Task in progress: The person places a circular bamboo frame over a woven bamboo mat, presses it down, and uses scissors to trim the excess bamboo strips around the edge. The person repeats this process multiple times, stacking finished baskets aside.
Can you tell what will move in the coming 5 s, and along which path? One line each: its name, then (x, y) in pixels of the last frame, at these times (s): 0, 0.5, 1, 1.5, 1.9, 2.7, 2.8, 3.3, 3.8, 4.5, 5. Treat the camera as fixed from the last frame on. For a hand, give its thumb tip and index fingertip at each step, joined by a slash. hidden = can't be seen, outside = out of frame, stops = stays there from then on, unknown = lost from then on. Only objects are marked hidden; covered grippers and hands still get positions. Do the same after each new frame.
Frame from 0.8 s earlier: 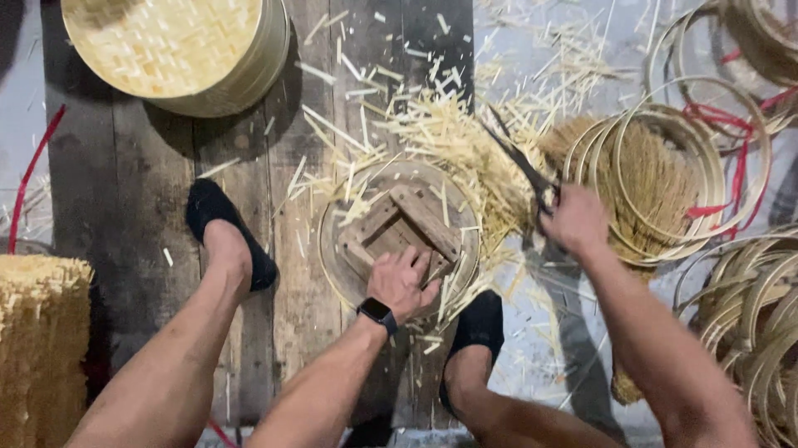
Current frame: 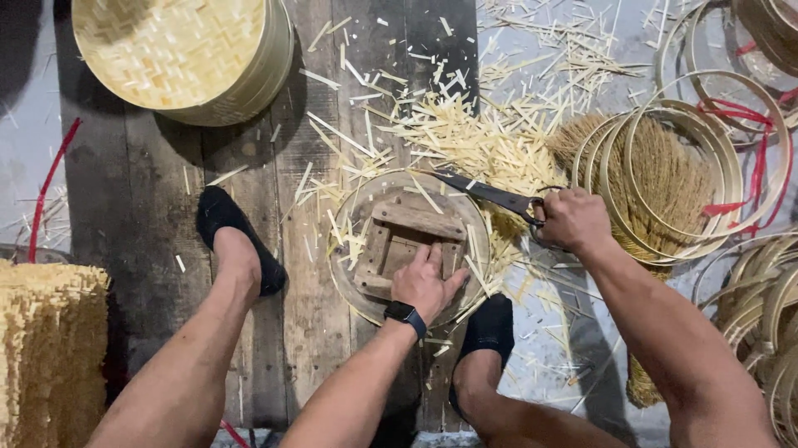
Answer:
black scissors: (501, 199) (531, 173) (526, 195) stops
round wooden mold with square handle frame: (409, 249) (410, 252) (418, 261) (414, 254) (410, 254) (423, 228) (416, 219) (416, 225) (487, 261) (397, 225) (397, 225)
round woven bamboo basket: (409, 251) (411, 251) (420, 259) (416, 254) (409, 256) (421, 229) (414, 220) (412, 227) (408, 188) (395, 210) (400, 179)
left hand: (465, 272)/(435, 243) (445, 235)/(433, 230) (448, 180)/(428, 182) (370, 190)/(364, 197) (345, 205)/(340, 204) (371, 272)/(368, 275) (387, 285)/(380, 282) (391, 280)/(381, 272) (360, 239)/(342, 201) (331, 142)/(324, 160) (388, 266)/(403, 250)
right hand: (535, 212)/(554, 210) (526, 216)/(548, 222) (487, 244)/(490, 246) (486, 261)/(504, 259) (517, 238)/(515, 237) (497, 256)/(497, 253) (483, 255)/(483, 256) (420, 259)/(437, 220) (565, 233)/(518, 206) (487, 275)/(458, 282) (489, 275)/(465, 283)

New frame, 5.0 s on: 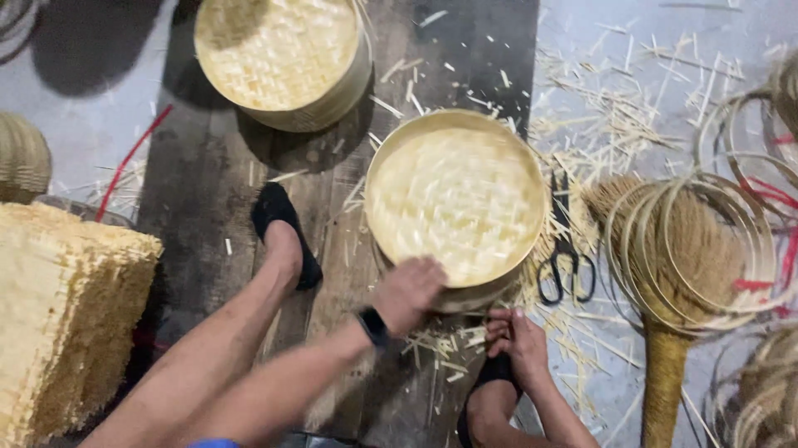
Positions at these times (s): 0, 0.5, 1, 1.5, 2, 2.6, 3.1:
round woven bamboo basket: (455, 199) (273, 31) (271, 37) stops
square woven bamboo mat: (44, 268) (44, 268) (44, 268) outside outside outside outside
left hand: (427, 280)/(443, 266) (293, 108)/(310, 94) (279, 117)/(297, 97) (167, 178)/(170, 160) (117, 248)/(110, 247) outside outside
right hand: (518, 309)/(493, 315) (516, 311)/(494, 320) (515, 305)/(494, 315) (509, 296)/(488, 305) (516, 296)/(495, 304) (516, 298)/(493, 306) (528, 301)/(503, 306)

